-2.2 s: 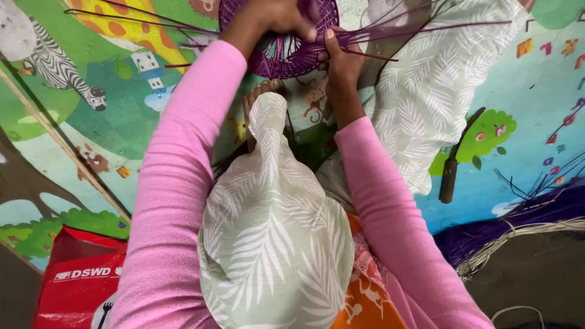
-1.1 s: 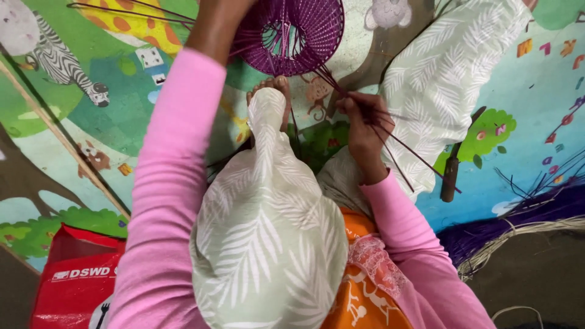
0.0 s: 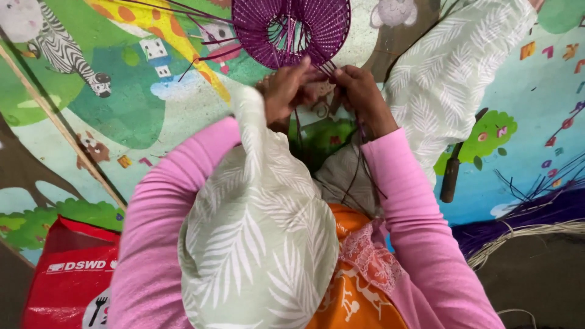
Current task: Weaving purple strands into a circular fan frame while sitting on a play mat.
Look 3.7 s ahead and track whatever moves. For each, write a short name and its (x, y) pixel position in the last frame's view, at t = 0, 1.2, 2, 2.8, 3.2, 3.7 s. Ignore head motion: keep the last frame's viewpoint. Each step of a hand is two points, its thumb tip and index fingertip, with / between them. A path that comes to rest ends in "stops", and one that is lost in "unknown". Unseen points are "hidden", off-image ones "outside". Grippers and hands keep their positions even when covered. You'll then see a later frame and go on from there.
left hand: (312, 60)/(323, 69) (244, 86)/(235, 89) (297, 30)/(301, 34) (296, 40)/(293, 29) (332, 38)/(332, 34) (385, 96)/(395, 42)
right hand: (335, 72)/(334, 84) (357, 52)/(354, 56) (330, 76)/(327, 82) (400, 24)/(393, 32) (390, 37)/(383, 46) (368, 49)/(365, 55)

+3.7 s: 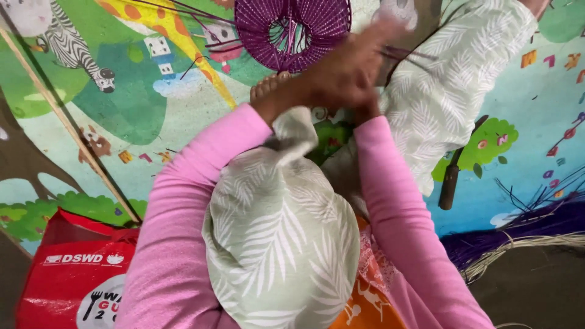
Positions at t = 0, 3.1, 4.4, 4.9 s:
round purple woven fan with loose strands: (292, 22) (293, 24) (295, 21) (289, 4)
left hand: (383, 100)/(395, 47) (310, 3)/(311, 13) (293, 13)/(286, 22) (337, 22)/(339, 18)
right hand: (371, 53)/(368, 60) (403, 52)/(418, 50) outside outside/(284, 44)

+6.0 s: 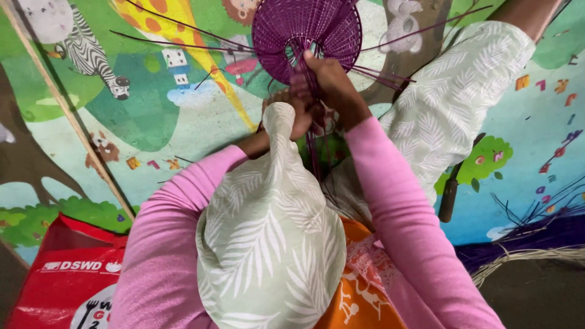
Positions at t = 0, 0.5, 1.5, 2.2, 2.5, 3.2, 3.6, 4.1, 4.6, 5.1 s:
left hand: (319, 104)/(314, 107) (327, 42)/(327, 25) (285, 101)/(275, 106) (271, 55)/(268, 55) (297, 59)/(290, 61) (291, 64)/(283, 81) (295, 80)/(297, 85) (304, 65)/(301, 71) (296, 69)/(301, 70) (305, 58)/(305, 70)
right hand: (303, 54)/(294, 75) (307, 68)/(305, 72) (295, 66)/(297, 73) (290, 67)/(295, 77) (292, 72)/(294, 80) (297, 70)/(301, 83) (304, 68)/(305, 85) (302, 73)/(304, 78) (291, 41)/(298, 58) outside

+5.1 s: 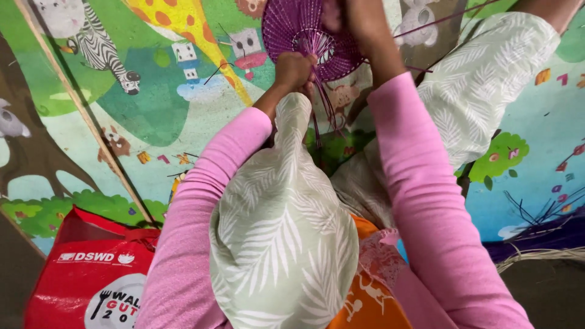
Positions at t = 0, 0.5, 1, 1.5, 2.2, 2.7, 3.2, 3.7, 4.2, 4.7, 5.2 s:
round purple woven fan with loose strands: (314, 30) (324, 28) (325, 30) (323, 30) (322, 29) (325, 22) (322, 24) (323, 17) (320, 20) (320, 20) (326, 21)
left hand: (314, 56)/(314, 68) (315, 63)/(315, 63) (317, 69)/(317, 71) (317, 72)/(317, 73) (313, 65)/(307, 70) (316, 49)/(311, 56) (316, 46)/(310, 55) (311, 52)/(311, 59) (306, 67)/(303, 62) (324, 66)/(318, 80) outside/(350, 23)
right hand: outside (295, 81)/(312, 88) (245, 67)/(242, 51) (319, 60)/(323, 85) (321, 63)/(314, 88) (326, 53)/(321, 68) (324, 57)/(322, 68) (321, 53)/(319, 68) (314, 57)/(321, 60) (308, 61)/(307, 52) (321, 44)/(328, 69)

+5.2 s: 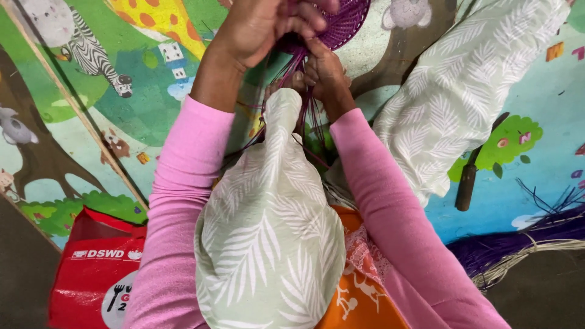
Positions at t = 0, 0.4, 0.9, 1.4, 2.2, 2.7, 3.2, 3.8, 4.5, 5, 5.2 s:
left hand: outside/(327, 11) (307, 29)/(304, 30) (294, 43)/(297, 49) (308, 34)/(304, 44) (250, 20)/(250, 26) (292, 50)/(294, 57) (311, 64)/(316, 68) (328, 104)/(320, 106) (275, 67)/(275, 72) (319, 39)/(306, 48) (258, 90)/(265, 91)
right hand: (310, 34)/(319, 59) (309, 45)/(317, 52) (307, 30)/(304, 44) (310, 27)/(322, 47) (308, 35)/(306, 41) (306, 36)/(302, 48) (303, 36)/(312, 53) (300, 50)/(302, 55) (301, 48)/(308, 51) (311, 44)/(312, 47) (301, 45)/(308, 49)

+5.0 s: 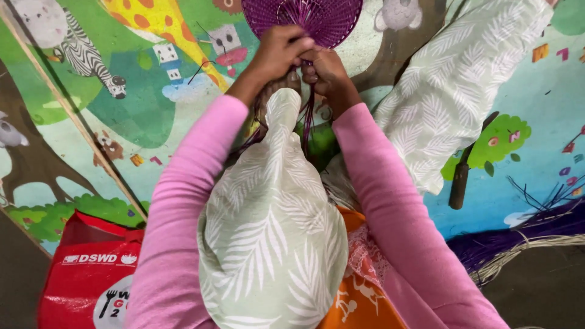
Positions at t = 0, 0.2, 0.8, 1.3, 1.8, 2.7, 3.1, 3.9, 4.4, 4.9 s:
left hand: (311, 45)/(298, 54) (252, 95)/(259, 96) (268, 27)/(268, 19) (294, 44)/(287, 48) (300, 46)/(297, 57) (298, 50)/(296, 54) (294, 49)/(299, 55) (305, 38)/(298, 43) (299, 37)/(297, 46) (298, 45)/(286, 51)
right hand: (303, 50)/(305, 53) (294, 51)/(301, 55) (297, 47)/(301, 57) (301, 50)/(294, 56) (313, 85)/(310, 94) (300, 62)/(312, 77) (296, 29)/(307, 47) (304, 66)/(310, 76) (303, 44)/(308, 45) (333, 15)/(326, 11)

